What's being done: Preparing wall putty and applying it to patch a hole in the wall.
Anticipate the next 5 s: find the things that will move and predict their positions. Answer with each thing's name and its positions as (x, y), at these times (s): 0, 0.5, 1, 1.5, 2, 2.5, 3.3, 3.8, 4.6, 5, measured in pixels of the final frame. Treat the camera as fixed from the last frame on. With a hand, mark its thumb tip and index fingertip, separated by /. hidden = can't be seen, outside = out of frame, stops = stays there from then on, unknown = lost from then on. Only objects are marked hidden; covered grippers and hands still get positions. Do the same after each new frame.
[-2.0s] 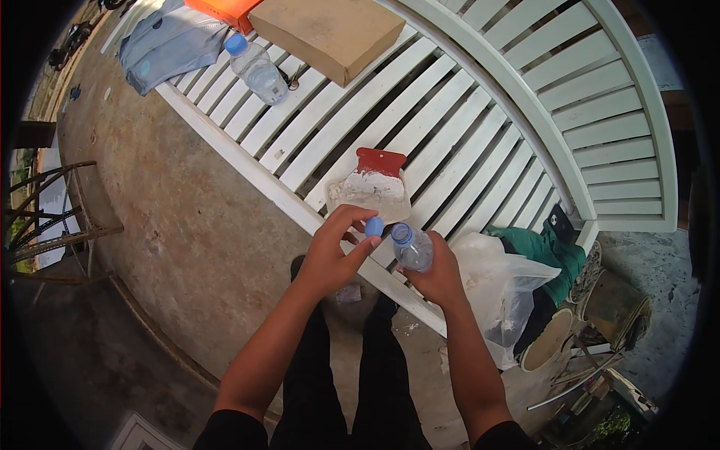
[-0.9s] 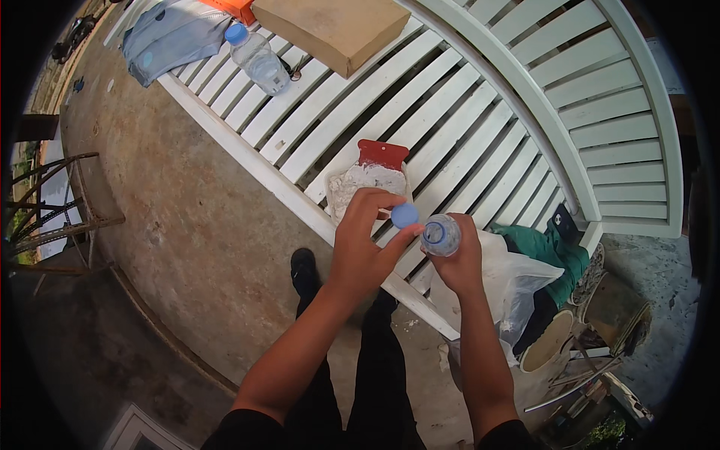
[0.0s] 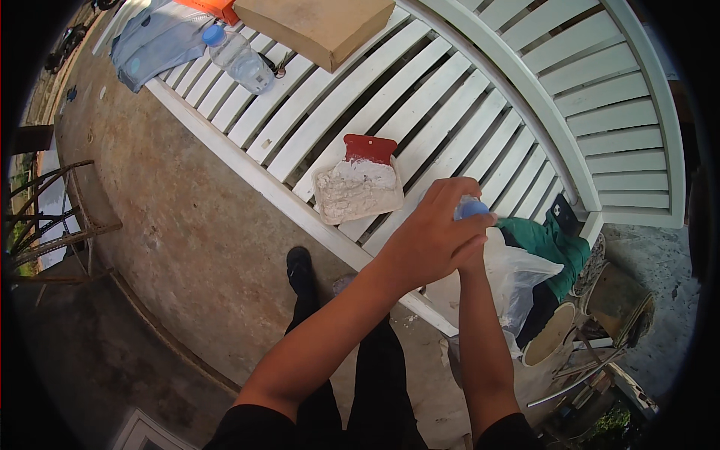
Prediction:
clear plastic water bottle: (464, 208) (460, 185) (451, 192) (454, 195) (454, 195) (454, 195) hidden hidden hidden hidden
blue bottle cap: (475, 210) (489, 200) (483, 202) (487, 202) (487, 202) (487, 202) hidden hidden hidden hidden
plastic tray of white putty: (358, 190) (358, 190) (360, 189) (356, 193) (352, 204) (337, 310) hidden hidden hidden hidden
red putty scraper: (368, 154) (368, 154) (368, 154) (368, 154) (359, 168) (409, 314) hidden hidden hidden hidden
left hand: (474, 238)/(489, 222) (474, 212)/(492, 200) (334, 184)/(326, 158) (311, 189)/(308, 186) (305, 203)/(305, 203) (195, 289)/(291, 249) unknown
right hand: (442, 221)/(451, 195) (434, 204)/(452, 175) (424, 205)/(451, 172) (434, 229)/(437, 228) (392, 216)/(396, 209) (438, 367)/(448, 356) unknown

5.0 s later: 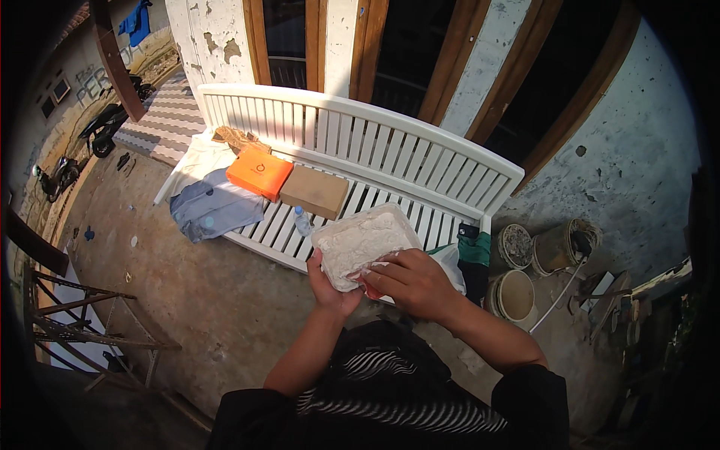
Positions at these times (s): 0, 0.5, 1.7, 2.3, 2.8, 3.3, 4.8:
plastic tray of white putty: (363, 244) (359, 245) (372, 252) (378, 267) (377, 259) (382, 259) (387, 262)
red putty scraper: (369, 286) (352, 273) (375, 271) (373, 256) (396, 276) (390, 276) (390, 232)
left hand: (312, 248)/(348, 228) (311, 251)/(345, 232) (333, 250)/(368, 234) (340, 249)/(376, 235) (334, 250)/(374, 235) (341, 253)/(381, 240) (339, 244)/(377, 229)
right hand: (381, 290)/(367, 276) (365, 278)/(350, 264) (394, 276)/(375, 269) (391, 262)/(377, 255) (412, 275)/(396, 270) (404, 284)/(392, 276) (400, 235)/(387, 230)

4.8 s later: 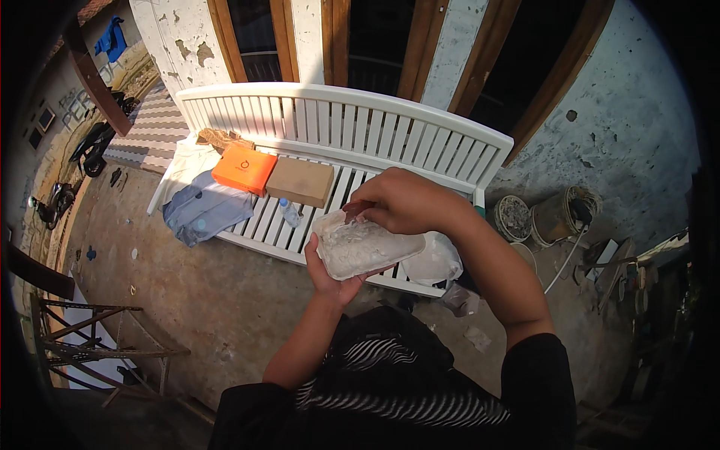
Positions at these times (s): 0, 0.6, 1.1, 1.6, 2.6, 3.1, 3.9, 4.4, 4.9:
plastic tray of white putty: (363, 246) (358, 238) (353, 235) (354, 237) (367, 247) (389, 260) (459, 278) (506, 298) (514, 313)
red putty scraper: (356, 215) (361, 207) (367, 195) (363, 214) (358, 225) (381, 239) (463, 263) (536, 283) (529, 314)
left hand: (310, 232)/(351, 213) (312, 232)/(348, 210) (306, 236)/(341, 210) (312, 240)/(343, 214) (324, 235)/(360, 218) (343, 239)/(381, 228) (425, 251)/(453, 245) (481, 279)/(500, 269) (503, 292)/(515, 285)
right hand: (367, 217)/(355, 213) (369, 214)/(360, 206) (374, 203)/(366, 194) (370, 221)/(362, 213) (367, 227)/(358, 223) (394, 241)/(381, 238) (471, 269)/(464, 264) (542, 290)/(536, 283) (536, 316)/(531, 312)

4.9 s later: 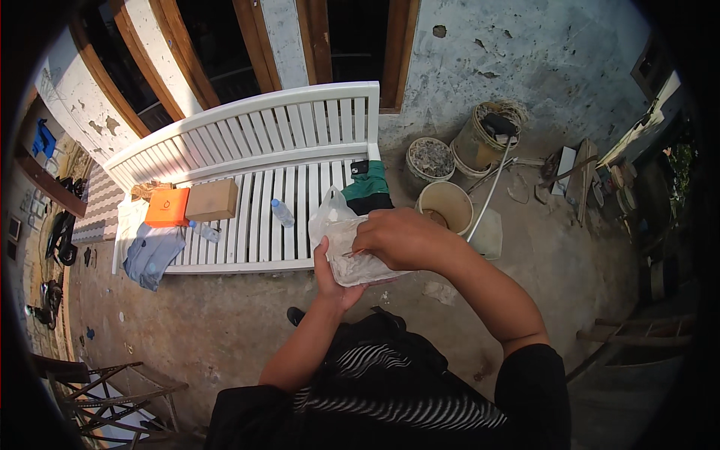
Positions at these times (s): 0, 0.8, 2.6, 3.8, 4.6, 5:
plastic tray of white putty: (362, 256) (386, 262) (360, 265) (350, 268) (385, 286) (433, 316)
red putty scraper: (359, 253) (387, 242) (387, 256) (380, 256) (437, 272) (480, 324)
left hand: (322, 237)/(359, 225) (340, 242)/(376, 229) (307, 242)/(353, 236) (310, 246)/(355, 236) (338, 256)/(385, 256) (400, 286)/(439, 288)
right hand: (374, 253)/(362, 251) (399, 246)/(390, 238) (405, 276)/(390, 259) (383, 258)/(389, 247) (441, 285)/(444, 276) (485, 326)/(485, 319)

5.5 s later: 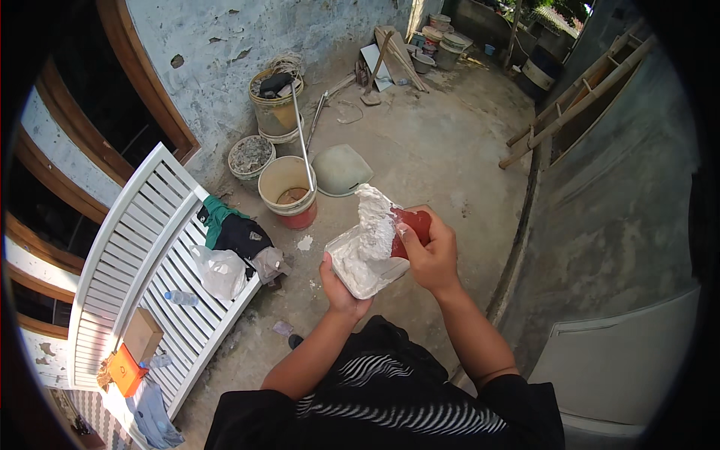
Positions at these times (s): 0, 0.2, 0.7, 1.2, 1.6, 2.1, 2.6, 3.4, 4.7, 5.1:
plastic tray of white putty: (363, 261) (394, 251) (429, 223) (420, 149) (417, 122) (458, 113) (491, 113) (472, 94) (426, 54) (432, 50)
red putty scraper: (398, 229) (417, 235) (469, 198) (461, 127) (442, 107) (469, 94) (502, 93) (483, 84) (432, 43) (437, 34)
left hand: (324, 252)/(358, 232) (352, 241)/(388, 227) (392, 197)/(428, 199) (384, 128)/(417, 132) (383, 104)/(411, 111) (431, 93)/(451, 102) (467, 90)/(484, 101) (448, 77)/(467, 85) (405, 45)/(419, 48) (411, 41)/(423, 44)
right hand: (401, 228)/(397, 223) (426, 235)/(422, 230) (473, 204)/(471, 198) (463, 132)/(463, 126) (453, 114)/(449, 102) (474, 100)/(470, 92) (506, 97)/(503, 91) (486, 84)/(483, 82) (435, 43)/(433, 42) (440, 35)/(437, 34)

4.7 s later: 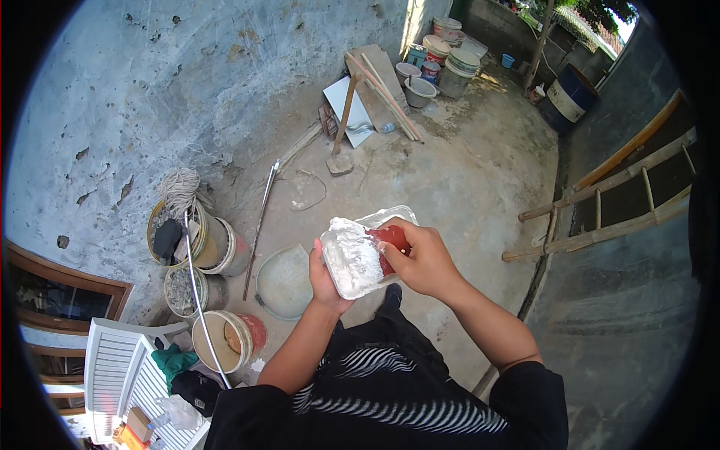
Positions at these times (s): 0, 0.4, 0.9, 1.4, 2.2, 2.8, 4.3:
plastic tray of white putty: (364, 256) (389, 220) (407, 196) (381, 141) (329, 100) (321, 91) (332, 75)
red putty scraper: (376, 247) (401, 201) (442, 139) (409, 91) (342, 56) (326, 60) (328, 50)
left hand: (311, 238)/(355, 225) (335, 211)/(372, 193) (351, 192)/(387, 177) (332, 147)/(361, 130) (289, 108)/(312, 95) (281, 97)/(305, 85) (299, 86)/(312, 74)
right hand: (384, 245)/(381, 237) (408, 203)/(401, 194) (457, 146)/(448, 139) (421, 96)/(415, 90) (345, 56)/(342, 55) (328, 59)/(325, 58) (341, 49)/(331, 46)

